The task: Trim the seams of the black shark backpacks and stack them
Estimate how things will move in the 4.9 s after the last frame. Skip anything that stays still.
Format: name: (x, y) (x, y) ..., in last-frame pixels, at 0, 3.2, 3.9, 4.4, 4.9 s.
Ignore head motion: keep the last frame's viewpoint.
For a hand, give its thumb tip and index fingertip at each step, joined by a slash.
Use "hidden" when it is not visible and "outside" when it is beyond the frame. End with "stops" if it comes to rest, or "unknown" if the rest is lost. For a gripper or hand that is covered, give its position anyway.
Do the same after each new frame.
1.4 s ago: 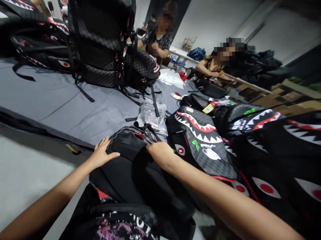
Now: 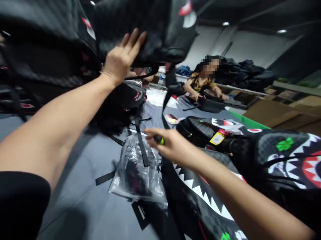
black checkered shark backpack: (143, 30) hidden outside stops
black checkered shark backpack with green logo: (206, 197) (208, 213) outside outside outside
green pen-shaped trimming tool: (159, 139) outside hidden hidden hidden
clear plastic bag of tags: (138, 170) (138, 170) (138, 170) (138, 170) (124, 167)
left hand: (135, 66)/(136, 50) (205, 202)/(195, 172) outside/(183, 232) (129, 195)/(133, 175) (119, 170)/(121, 156)
right hand: (152, 138)/(144, 130) outside unknown

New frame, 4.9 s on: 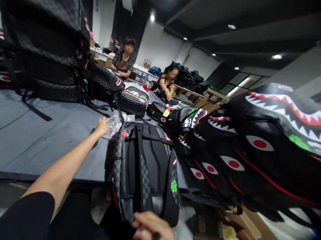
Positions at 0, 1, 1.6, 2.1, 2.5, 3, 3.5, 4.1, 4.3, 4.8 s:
black checkered shark backpack with green logo: (136, 176) (88, 185) (89, 173) (92, 164) (93, 163) (95, 163) (91, 168) (91, 171) (93, 170) (91, 160)
green pen-shaped trimming tool: hidden (145, 192) (128, 164) (135, 171) (132, 170) (128, 165) (118, 161) (115, 164) (114, 131) (144, 160)
clear plastic bag of tags: (115, 124) (124, 122) stops
left hand: (112, 125)/(113, 119) (61, 133)/(55, 118) (103, 179)/(98, 181) (127, 165)/(122, 158) (116, 164)/(119, 156) (120, 165)/(116, 157) (115, 162)/(118, 153) (107, 127)/(99, 123) (107, 127)/(102, 123) (118, 165)/(121, 152)

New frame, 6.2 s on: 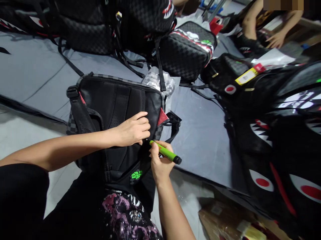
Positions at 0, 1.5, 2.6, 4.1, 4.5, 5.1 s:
black checkered shark backpack with green logo: (118, 128) (112, 130) (132, 168) (136, 153) (133, 153) (132, 154)
green pen-shaped trimming tool: (166, 152) (175, 157) (151, 156) (156, 142) (151, 140) (152, 142)
left hand: (144, 141)/(142, 135) (139, 133)/(137, 124) (139, 127)/(146, 106) (142, 126)/(159, 102) (143, 121)/(159, 102) (143, 121)/(158, 103)
right hand: (153, 143)/(153, 142) (163, 147)/(162, 139) (142, 149)/(140, 143) (151, 143)/(144, 135) (148, 141)/(138, 135) (148, 142)/(140, 136)

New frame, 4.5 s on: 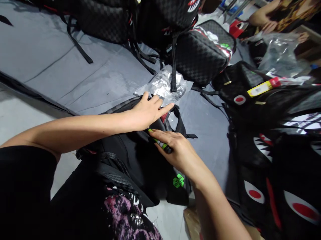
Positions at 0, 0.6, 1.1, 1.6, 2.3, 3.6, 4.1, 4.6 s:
green pen-shaped trimming tool: (160, 141) (161, 144) (160, 142) (160, 142) (159, 142) (157, 141) (158, 140) (149, 136)
left hand: (152, 121)/(173, 103) (152, 121)/(172, 104) (152, 119)/(171, 104) (153, 118)/(170, 104) (152, 119)/(170, 104) (152, 117)/(170, 104) (152, 116)/(169, 103) (131, 121)/(162, 93)
right hand: (156, 142)/(147, 134) (156, 144)/(148, 136) (153, 139)/(152, 135) (153, 137)/(151, 134) (151, 138)/(149, 133) (150, 137)/(148, 131) (150, 137)/(149, 131) (144, 136)/(144, 128)

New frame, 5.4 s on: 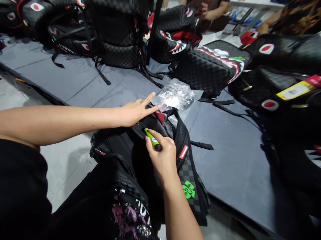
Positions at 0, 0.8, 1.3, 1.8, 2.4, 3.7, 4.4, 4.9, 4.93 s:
black checkered shark backpack with green logo: (146, 159) (143, 156) (145, 154) (143, 155) (142, 155) (142, 152) stops
green pen-shaped trimming tool: (152, 139) (149, 137) (145, 133) (145, 133) (144, 132) (146, 133) (145, 133) (144, 132) (142, 130)
left hand: (134, 119)/(161, 105) (133, 118)/(154, 102) stops
right hand: (147, 137)/(146, 130) (145, 135)/(144, 129) (139, 132)/(138, 126) stops

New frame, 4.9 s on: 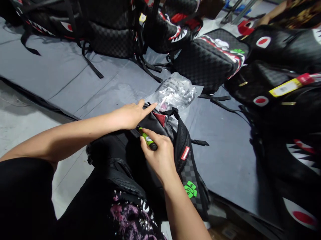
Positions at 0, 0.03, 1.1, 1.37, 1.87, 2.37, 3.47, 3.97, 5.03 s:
black checkered shark backpack with green logo: (144, 160) (144, 160) (144, 158) (146, 156) (148, 159) (151, 154) (147, 165) (139, 164) (145, 170)
green pen-shaped trimming tool: (148, 139) (146, 137) (149, 137) (247, 132) hidden hidden (194, 142) (145, 134) (160, 127)
clear plastic bag of tags: (176, 94) (176, 94) (176, 94) (176, 94) (178, 95) (185, 98) (184, 101) stops
small black and pink tag: hidden hidden hidden hidden hidden (184, 118) (167, 128) (137, 131) hidden
left hand: (135, 120)/(156, 104) (135, 119)/(156, 104) (132, 119)/(154, 104) (128, 121)/(151, 104) (124, 122)/(143, 106) (130, 120)/(147, 103) (132, 126)/(151, 103) (122, 135)/(121, 106) (129, 137)/(130, 115)
right hand: (142, 137)/(140, 130) (142, 137)/(139, 130) (145, 137)/(142, 132) (228, 124)/(230, 113) (177, 118)/(183, 108) (181, 118)/(187, 117) (180, 135)/(175, 131) (148, 135)/(142, 134) (160, 130)/(157, 127)

